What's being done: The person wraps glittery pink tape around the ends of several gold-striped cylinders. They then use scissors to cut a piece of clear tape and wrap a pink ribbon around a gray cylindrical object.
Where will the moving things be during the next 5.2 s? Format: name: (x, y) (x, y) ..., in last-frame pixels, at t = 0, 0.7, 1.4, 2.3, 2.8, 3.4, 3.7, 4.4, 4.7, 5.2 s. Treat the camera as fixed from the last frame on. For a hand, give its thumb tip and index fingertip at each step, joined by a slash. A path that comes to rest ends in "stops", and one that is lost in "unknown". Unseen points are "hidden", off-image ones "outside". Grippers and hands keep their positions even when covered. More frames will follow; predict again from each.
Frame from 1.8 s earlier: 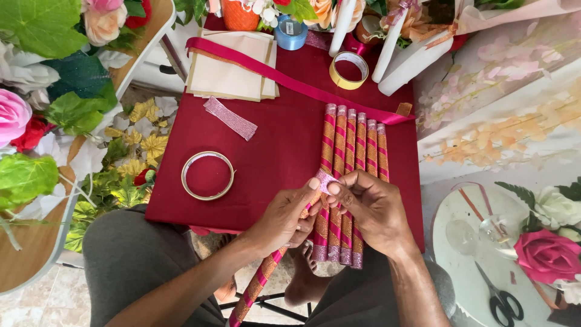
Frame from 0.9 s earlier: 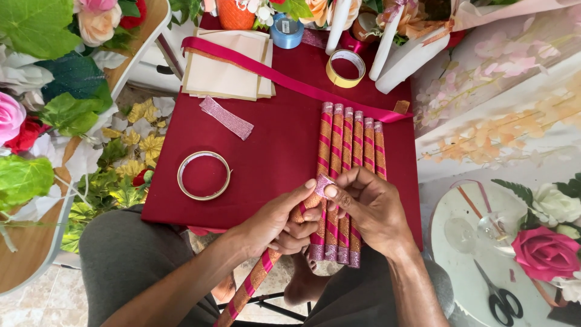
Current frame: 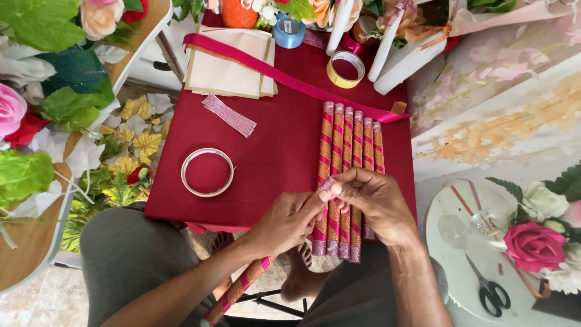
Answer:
gold and pink striped cylinder: (269, 256) (267, 254) (257, 257) (271, 257) (270, 258) (270, 258) (269, 253) (270, 264) (272, 264) (230, 181)
left hand: (321, 195)/(316, 221) (310, 199)/(303, 222) (301, 204)/(297, 227) (321, 191)/(313, 218) (322, 189)/(317, 214) (323, 185)/(317, 212) (326, 187)/(319, 216) (328, 201)/(321, 227) (327, 197)/(320, 224) (158, 122)/(192, 131)
right hand: (334, 187)/(329, 182) outside (456, 306)/(451, 306) (342, 192)/(340, 191) (334, 188)/(332, 192) (333, 187)/(331, 192) (330, 189)/(332, 192) (335, 191)/(329, 188) (333, 191)/(328, 187) (296, 244)/(285, 226)

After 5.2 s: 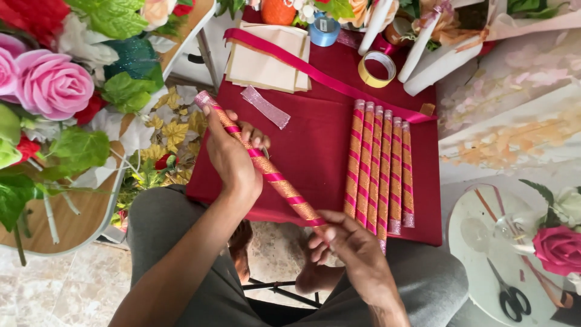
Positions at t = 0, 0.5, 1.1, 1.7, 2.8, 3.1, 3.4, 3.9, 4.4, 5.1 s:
gold and pink striped cylinder: (268, 169) (316, 218) (215, 153) (215, 158) (239, 168) (260, 188) (276, 207) (282, 214) (289, 218) (278, 226)
glittery pink tape strip: (266, 107) (266, 107) (266, 107) (252, 94) (288, 76) (326, 124) (347, 169) (365, 177) (356, 175) (356, 182)
left hand: (208, 109)/(236, 120) (314, 140)/(342, 186) (187, 65)/(215, 81) (189, 69)/(222, 87) (231, 84)/(258, 93) (274, 108)/(293, 131) (303, 121)/(315, 151) (319, 143)/(326, 168) (332, 148)/(338, 177) (339, 161)/(338, 191)
right hand: (327, 233)/(315, 216) (415, 162)/(399, 187) (269, 107)/(276, 97) (255, 100)/(264, 92) (286, 77)/(293, 70) (327, 123)/(331, 110) (351, 167)/(351, 155) (367, 174)/(367, 160) (356, 171)/(358, 158) (354, 176)/(354, 169)

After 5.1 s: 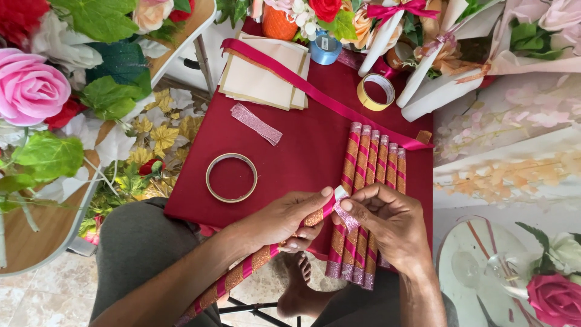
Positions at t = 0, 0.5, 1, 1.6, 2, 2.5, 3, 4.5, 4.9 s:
gold and pink striped cylinder: (259, 259) (261, 261) (273, 257) (258, 250) (237, 253) (251, 259) (243, 259) (222, 241) (224, 240)
glittery pink tape strip: (347, 216) (347, 218) (350, 221) (352, 224) (341, 233) (334, 249) (333, 253) (337, 267) (335, 265)
left hand: (330, 192)/(327, 223) (335, 197)/(311, 228) (340, 201)/(336, 241) (349, 221)/(312, 239) (346, 235)/(313, 259) (285, 273)/(341, 246) (276, 272)/(340, 252) (321, 264)/(303, 265) (337, 265)/(284, 265)
right hand: (345, 209)/(346, 201) (347, 214)/(348, 206) (352, 222)/(347, 198) (355, 224)/(351, 203) (459, 321)/(449, 319) outside outside (341, 262)/(337, 262) (330, 276)/(332, 264)

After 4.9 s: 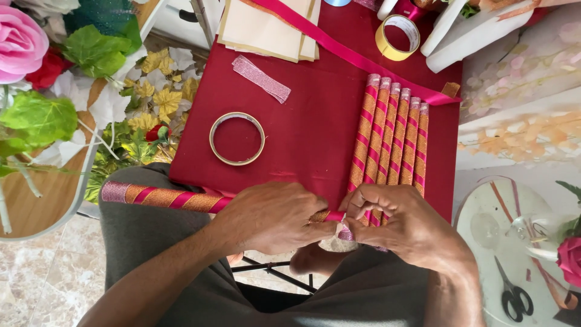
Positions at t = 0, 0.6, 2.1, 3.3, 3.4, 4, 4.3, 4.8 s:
gold and pink striped cylinder: (227, 205) (228, 209) (294, 224) (303, 229) (304, 227) (302, 231) (307, 233) (306, 239)
glittery pink tape strip: (345, 231) (351, 225) (361, 159) (369, 168) (370, 166) (366, 163) (368, 165) (368, 172)
left hand: (348, 231)/(291, 230) (338, 218)/(305, 218) (350, 147)/(333, 192) (356, 156)/(347, 201) (356, 159)/(348, 204) (356, 153)/(342, 198) (352, 152)/(343, 197) (354, 158)/(340, 204)
right hand: (340, 242)/(342, 229) (350, 222)/(340, 204) (366, 168)/(364, 180) (372, 175)/(363, 165) (371, 173)/(362, 163) (369, 172)/(367, 179) (371, 172)/(369, 178) (374, 178)/(365, 171)

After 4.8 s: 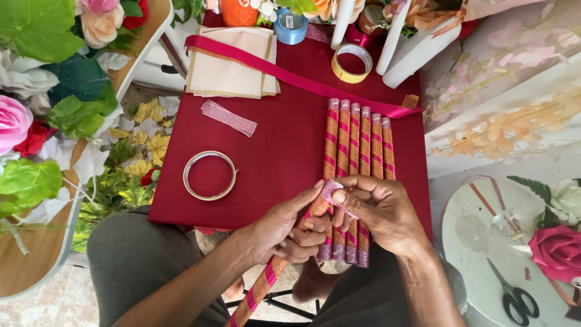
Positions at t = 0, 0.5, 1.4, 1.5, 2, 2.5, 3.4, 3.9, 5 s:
left hand: (315, 180)/(308, 225) (325, 185)/(323, 222) (317, 175)/(315, 218) (314, 177)/(314, 218) (317, 181)/(314, 227) (325, 187)/(325, 225) (327, 187)/(323, 224) (319, 178)/(315, 217) (329, 183)/(329, 223)

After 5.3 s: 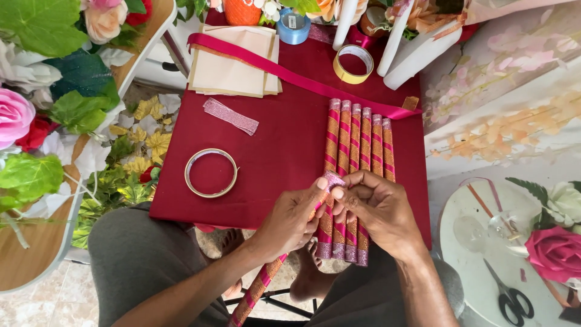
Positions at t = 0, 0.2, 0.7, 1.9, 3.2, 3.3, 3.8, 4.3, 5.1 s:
gold and pink striped cylinder: (278, 257) (278, 256) (281, 258) (277, 262) (270, 268) (269, 266) (268, 270) (280, 279) (272, 275)
glittery pink tape strip: (333, 182) (331, 182) (333, 184) (337, 189) (324, 197) (324, 197) (325, 200) (341, 210) (335, 200)
left hand: (321, 182)/(320, 218) (319, 180)/(318, 217) (320, 179)/(319, 220) (330, 196)/(331, 226) (318, 200)/(314, 229) (318, 200)/(314, 230) (319, 205)/(313, 233) (334, 216)/(327, 246) (329, 210)/(321, 235)
right hand: (335, 194)/(334, 190) (338, 192)/(338, 195) (338, 190)/(340, 196) (336, 197)/(333, 187) (467, 307)/(460, 308) (469, 306)/(459, 307) (463, 303)/(457, 307) (463, 293)/(460, 290) (345, 209)/(345, 208)

